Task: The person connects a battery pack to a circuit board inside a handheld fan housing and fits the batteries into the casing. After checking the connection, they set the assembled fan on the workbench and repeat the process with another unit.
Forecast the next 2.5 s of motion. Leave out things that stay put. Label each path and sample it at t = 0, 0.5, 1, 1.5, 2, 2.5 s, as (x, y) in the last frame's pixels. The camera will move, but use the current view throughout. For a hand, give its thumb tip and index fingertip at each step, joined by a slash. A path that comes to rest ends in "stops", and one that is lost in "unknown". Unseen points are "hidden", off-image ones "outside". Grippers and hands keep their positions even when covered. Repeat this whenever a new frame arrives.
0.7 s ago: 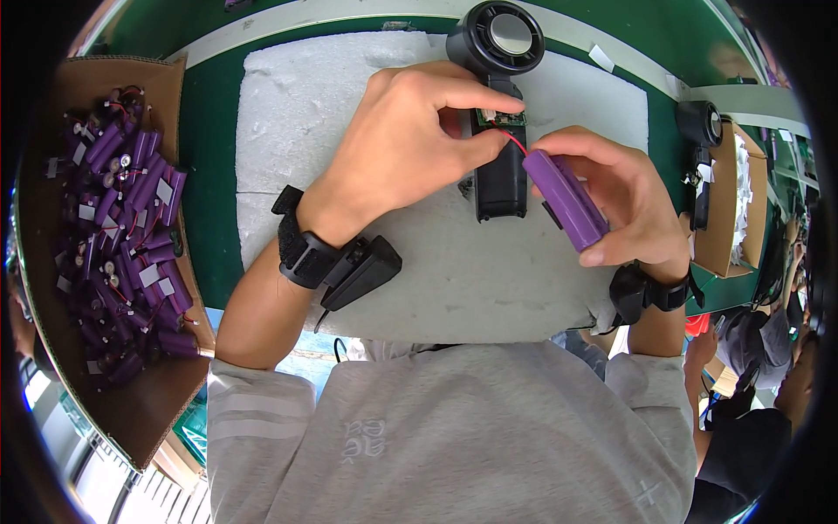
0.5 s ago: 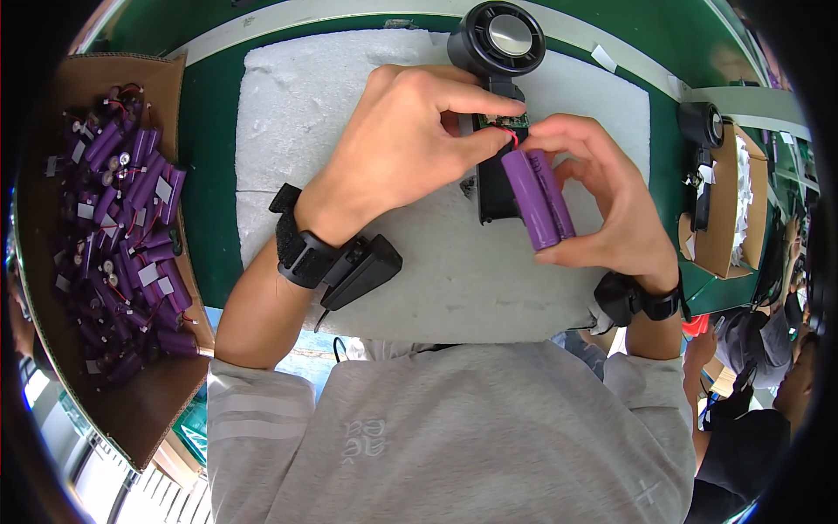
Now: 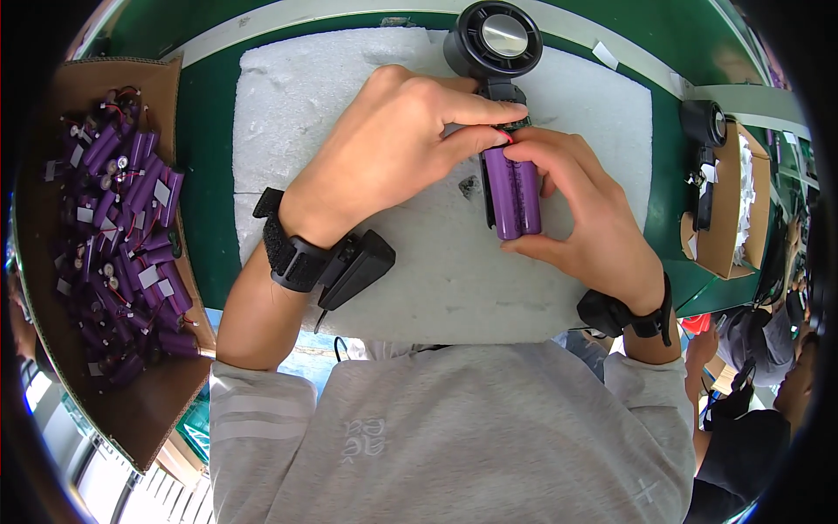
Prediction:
black handheld fan housing: (499, 105) (500, 103) (507, 107) (502, 109) (507, 53) outside
purple battery pack: (512, 193) (513, 179) (509, 166) (509, 183) (507, 109) outside
left hand: (492, 136)/(517, 106) (492, 133)/(522, 107) (494, 158)/(519, 111) (494, 168)/(518, 114) (494, 124)/(507, 68) (470, 99)/(475, 74)
right hand: (517, 235)/(508, 154) (524, 224)/(531, 187) (517, 222)/(531, 178) (514, 235)/(505, 150) (507, 159)/(514, 75) unknown

